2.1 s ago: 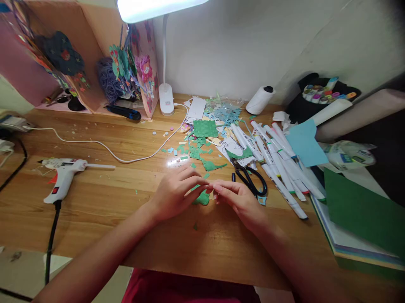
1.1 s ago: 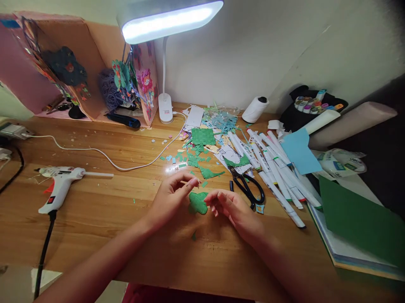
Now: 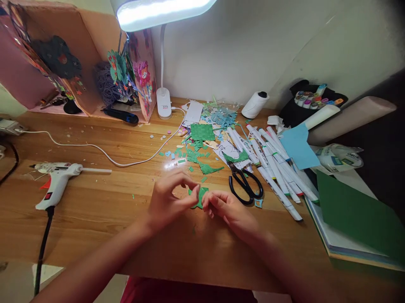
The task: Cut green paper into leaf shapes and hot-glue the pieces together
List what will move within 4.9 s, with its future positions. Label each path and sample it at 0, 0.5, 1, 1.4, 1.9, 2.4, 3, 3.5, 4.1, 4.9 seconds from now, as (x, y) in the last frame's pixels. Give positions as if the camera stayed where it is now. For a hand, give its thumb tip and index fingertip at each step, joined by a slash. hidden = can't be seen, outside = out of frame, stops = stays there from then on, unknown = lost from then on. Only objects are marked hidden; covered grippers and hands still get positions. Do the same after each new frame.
large green paper sheet: (359, 215) (359, 215) (359, 215) (359, 215) (359, 215) (359, 215) (350, 210) (352, 222) (303, 173) (254, 125)
left hand: (199, 188)/(198, 194) (208, 192)/(211, 192) (207, 197)/(212, 196) (198, 180)/(197, 183) (184, 167)/(184, 165) (178, 162)/(177, 174) (190, 173)/(189, 169) (184, 169)/(185, 167) (183, 168)/(186, 165) (185, 167)/(183, 157)
right hand: (209, 194)/(205, 211) (211, 191)/(210, 204) (210, 191)/(209, 207) (208, 195)/(206, 204) (207, 198)/(203, 198) (210, 192)/(210, 197) (323, 204)/(378, 197) (318, 232)/(340, 209) unknown

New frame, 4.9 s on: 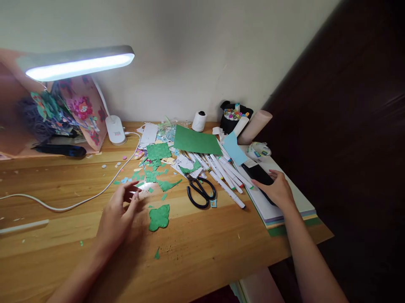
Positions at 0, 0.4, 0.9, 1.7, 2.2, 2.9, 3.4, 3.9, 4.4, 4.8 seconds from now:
left hand: (140, 193)/(139, 183) (137, 192)/(135, 183) (139, 193)/(138, 186) (140, 196)/(139, 189) (140, 195)/(139, 188) (141, 195)/(140, 187) (141, 195)/(140, 188) (145, 196)/(146, 190) (157, 214)/(166, 207) (158, 216)/(163, 214)
right hand: (252, 180)/(269, 171) (276, 189)/(287, 181) (286, 198)/(290, 191) (303, 203)/(284, 195) (306, 208)/(284, 195) (295, 204)/(278, 197) (287, 203)/(273, 195) (283, 194)/(262, 190) (185, 190)/(163, 212) (185, 191)/(162, 216)

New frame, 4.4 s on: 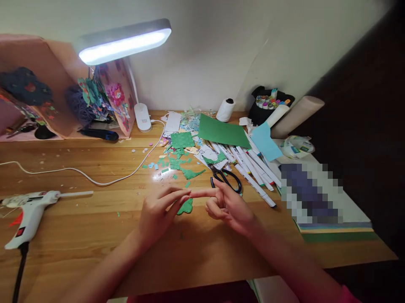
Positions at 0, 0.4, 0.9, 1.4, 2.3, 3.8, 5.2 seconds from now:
left hand: (184, 199)/(194, 193) (184, 201)/(189, 199) (184, 198)/(190, 199) (187, 199)/(185, 202) unknown
right hand: (212, 179)/(190, 197) (211, 180)/(189, 201) (204, 192)/(197, 213) (277, 194)/(267, 189) (342, 212)/(331, 202) (329, 183)/(317, 178) (192, 206)/(195, 207)

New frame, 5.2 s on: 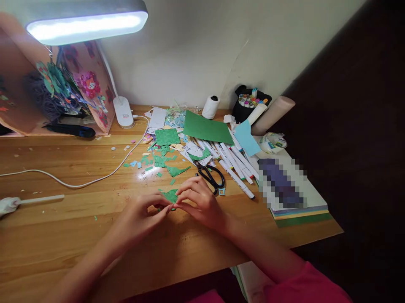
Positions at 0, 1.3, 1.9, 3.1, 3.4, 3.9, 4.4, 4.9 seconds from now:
left hand: (172, 207)/(175, 212) (176, 205)/(179, 208) (174, 207)/(181, 209) (179, 211)/(177, 213) (180, 217)/(175, 220) (176, 210)/(172, 216) (179, 208)/(176, 211) (179, 213)/(176, 217)
right hand: (175, 204)/(178, 204) (181, 201)/(183, 205) (181, 203)/(182, 206) (181, 208)/(185, 210) (181, 214)/(183, 215) (182, 208)/(185, 211) (183, 204)/(185, 207) (182, 209)/(181, 214)

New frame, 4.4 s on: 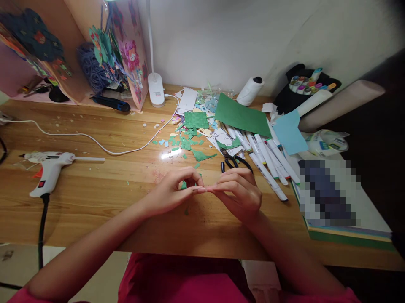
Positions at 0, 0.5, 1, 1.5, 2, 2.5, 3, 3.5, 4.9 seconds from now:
green four-lobed paper cutout: (184, 185) (184, 185) (184, 185) (184, 185) (187, 185) (184, 159) (179, 150) (181, 156) (216, 162)
black scissors: (234, 162) (234, 162) (234, 162) (234, 162) (234, 162) (232, 169) (234, 164) (227, 170) (245, 165)
left hand: (206, 189)/(202, 192) (206, 194)/(202, 197) (196, 174)/(193, 177) (178, 160)/(173, 153) (186, 173)/(184, 175) (191, 165)/(186, 173) (186, 159)/(186, 164) (191, 166)/(184, 150) (202, 185)/(199, 190)
right hand: (209, 186)/(212, 190) (208, 191)/(208, 195) (204, 188)/(205, 182) (199, 183)/(199, 173) (198, 181)/(198, 177) (230, 166)/(235, 162) (231, 175)/(236, 166) (247, 159)/(213, 177) (224, 164)/(230, 165)

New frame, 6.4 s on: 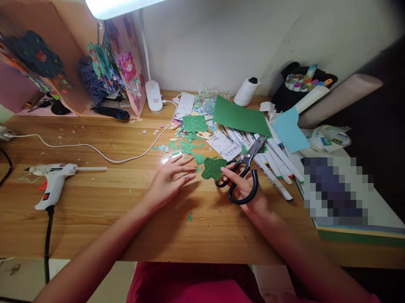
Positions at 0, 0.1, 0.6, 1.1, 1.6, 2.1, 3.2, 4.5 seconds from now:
green four-lobed paper cutout: (214, 169) (211, 170) (203, 169) (201, 168) (195, 163) (179, 169) (181, 167) (193, 179)
black scissors: (244, 169) (240, 170) (229, 174) (231, 174) (241, 166) (225, 189) (243, 193) hidden
left hand: (194, 175)/(199, 171) (193, 169)/(201, 171) (203, 175)/(194, 186) (200, 175)/(191, 186) (194, 169)/(193, 179) (182, 169)/(174, 163) (187, 175)/(176, 163) (199, 173)/(190, 178)
right hand: (223, 169)/(227, 169) (220, 170)/(225, 170) (207, 180)/(215, 178) (207, 179)/(216, 180) (234, 162)/(227, 173) (246, 167)/(205, 203) (277, 175)/(224, 206) unknown

